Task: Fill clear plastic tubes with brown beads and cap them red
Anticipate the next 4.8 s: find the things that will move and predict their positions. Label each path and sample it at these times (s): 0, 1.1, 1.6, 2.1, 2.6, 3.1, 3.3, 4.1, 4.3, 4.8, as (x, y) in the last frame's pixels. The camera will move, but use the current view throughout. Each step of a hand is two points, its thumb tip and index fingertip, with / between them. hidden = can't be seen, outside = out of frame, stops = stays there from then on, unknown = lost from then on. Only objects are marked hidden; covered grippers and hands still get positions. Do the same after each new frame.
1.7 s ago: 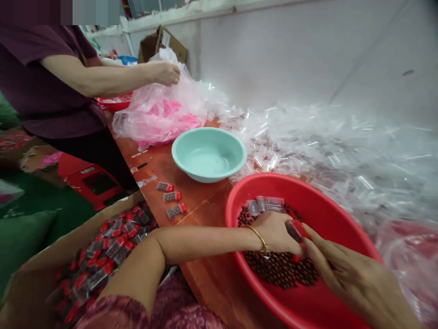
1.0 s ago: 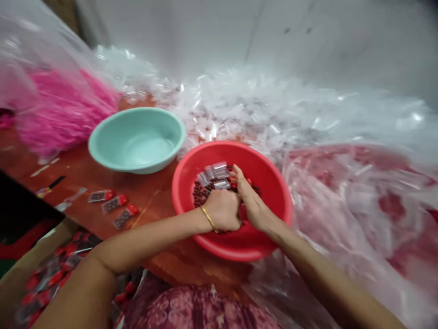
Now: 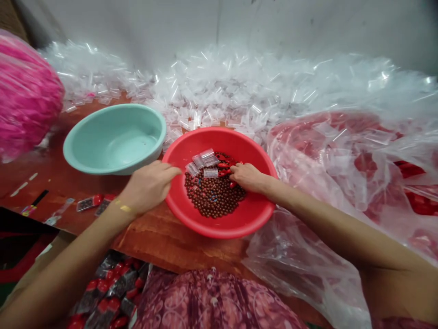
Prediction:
clear plastic tube: hidden (199, 191) (231, 179) (228, 160) (231, 167) (232, 171) (230, 168) (221, 163) (220, 164) (219, 175)
red cap: hidden (226, 165) (244, 146) (261, 148) (237, 154) (243, 156) (246, 162) (230, 155) (229, 157) (224, 173)
left hand: (170, 178)/(177, 176) (211, 191)/(207, 193) (242, 190)/(243, 183) (229, 168)/(231, 162) (233, 167)/(234, 165) (233, 171)/(233, 171) (232, 170)/(233, 168) (230, 172)/(227, 160) (230, 170)/(226, 163) (225, 184)/(224, 179)
right hand: (232, 178)/(233, 180) (230, 169)/(228, 169) (238, 151)/(238, 153) (247, 146)/(252, 147) (236, 165)/(236, 154) (234, 160)/(234, 157) (240, 156)/(236, 157) (236, 164)/(224, 151) (233, 168)/(222, 149) (232, 174)/(218, 168)

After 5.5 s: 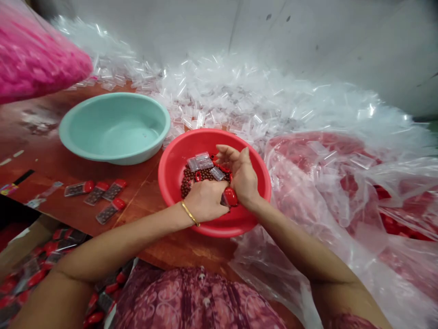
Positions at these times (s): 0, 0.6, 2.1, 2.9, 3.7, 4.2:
clear plastic tube: (224, 197) (122, 184) hidden hidden (127, 191) (127, 191)
red cap: (231, 196) (133, 190) hidden hidden (140, 190) (140, 190)
clear plastic tube: hidden hidden (243, 182) (226, 166) (219, 169) (232, 187)
red cap: hidden hidden (251, 148) (232, 154) (225, 167) (240, 185)
left hand: (227, 203)/(225, 196) (135, 179)/(135, 177) (242, 186)/(237, 185) (232, 178)/(232, 168) (222, 178)/(220, 174) (229, 192)/(229, 181)
right hand: (246, 146)/(216, 147) (200, 178)/(194, 177) (242, 156)/(240, 155) (240, 157)/(241, 159) (231, 177)/(222, 171) (232, 156)/(217, 152)

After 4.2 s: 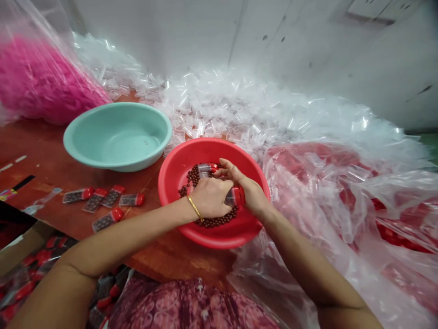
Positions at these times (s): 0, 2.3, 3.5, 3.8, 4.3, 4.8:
clear plastic tube: hidden (241, 174) (215, 155) (222, 165) (221, 168) (222, 165)
red cap: hidden (247, 148) (247, 150) (247, 150) (240, 160) (242, 159)
left hand: (228, 201)/(228, 191) (236, 181)/(235, 179) (218, 166)/(222, 156) (223, 176)/(228, 165) (224, 179)/(229, 168) (226, 175)/(228, 166)
right hand: (231, 167)/(217, 162) (242, 152)/(241, 155) unknown

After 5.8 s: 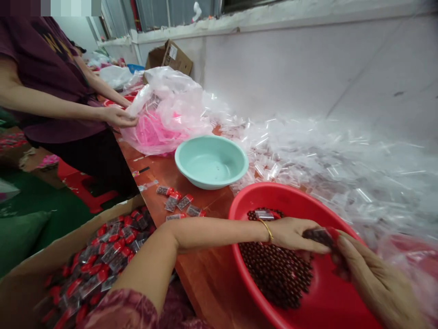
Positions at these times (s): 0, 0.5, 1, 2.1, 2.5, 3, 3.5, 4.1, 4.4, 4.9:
red plastic basin: (305, 260) (305, 260) (305, 260) (305, 260) (305, 260) (308, 256) (331, 257) (335, 239) (332, 238) (304, 234)
clear plastic tube: (318, 237) (315, 260) (335, 298) (188, 199) hidden hidden hidden hidden hidden hidden
red cap: (333, 238) (326, 264) (350, 300) (196, 198) hidden hidden hidden hidden hidden hidden
clear plastic tube: hidden (249, 230) (249, 230) (249, 230) (253, 231) (253, 227) (253, 224) (280, 233) (297, 239) (335, 252)
red cap: hidden hidden hidden (283, 231) (310, 244) (363, 251) outside outside outside (435, 252)
left hand: (334, 255)/(331, 247) (322, 280)/(308, 268) (337, 320)/(323, 295) (195, 200)/(192, 192) (253, 233)/(253, 231) unknown

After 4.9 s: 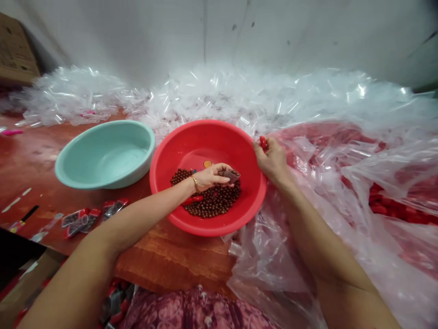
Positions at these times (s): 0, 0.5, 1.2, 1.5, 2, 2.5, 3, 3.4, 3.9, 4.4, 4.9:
clear plastic tube: (231, 175) (205, 172) (204, 172) (205, 171) (203, 169) (201, 168) (198, 165) (201, 166) (207, 173) stops
red cap: (264, 143) (227, 155) (213, 167) (220, 162) (211, 160) (214, 148) (208, 171) (220, 163) (216, 168) (217, 163) (210, 169)
left hand: (232, 183)/(231, 173) (205, 179)/(206, 169) (204, 179)/(208, 172) (205, 180)/(208, 171) (203, 177)/(206, 168) (194, 173)/(202, 165) (197, 170)/(199, 163) (200, 172)/(204, 164) (204, 178)/(210, 173) (209, 179)/(210, 172) (211, 182)/(210, 173)
right hand: (254, 143)/(259, 148) (217, 160)/(219, 163) (202, 177)/(211, 172) (210, 172)/(220, 170) (212, 162)/(213, 164) (205, 151)/(212, 145) (210, 174)/(213, 172) (221, 173)/(216, 166) (206, 180)/(211, 173) (217, 167)/(212, 161) (214, 174)/(205, 163)

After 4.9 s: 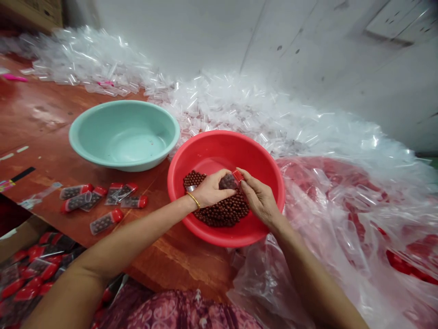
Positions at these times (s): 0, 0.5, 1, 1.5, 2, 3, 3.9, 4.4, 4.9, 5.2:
clear plastic tube: (229, 181) (226, 180) (234, 202) (235, 232) hidden hidden hidden hidden hidden hidden
red cap: (237, 176) (233, 177) (244, 201) (243, 232) hidden hidden hidden hidden hidden hidden
clear plastic tube: (191, 189) (191, 189) (191, 189) (191, 189) (191, 189) hidden (235, 192) (228, 188) (226, 198) (227, 199)
red cap: (202, 203) (202, 203) (202, 203) (202, 203) (196, 201) (246, 184) (258, 178) (268, 181) (256, 188) (245, 183)
left hand: (235, 190)/(234, 181) (229, 188)/(227, 185) (233, 211)/(230, 205) (235, 235)/(232, 223) unknown
right hand: (241, 183)/(233, 169) (235, 190)/(228, 167) (261, 166)/(236, 164) (240, 187)/(221, 177) (205, 200)/(203, 199) (245, 189)/(242, 188) (252, 182)/(249, 179) (253, 181)/(257, 178) (239, 183)/(241, 182) (255, 177)/(240, 178)

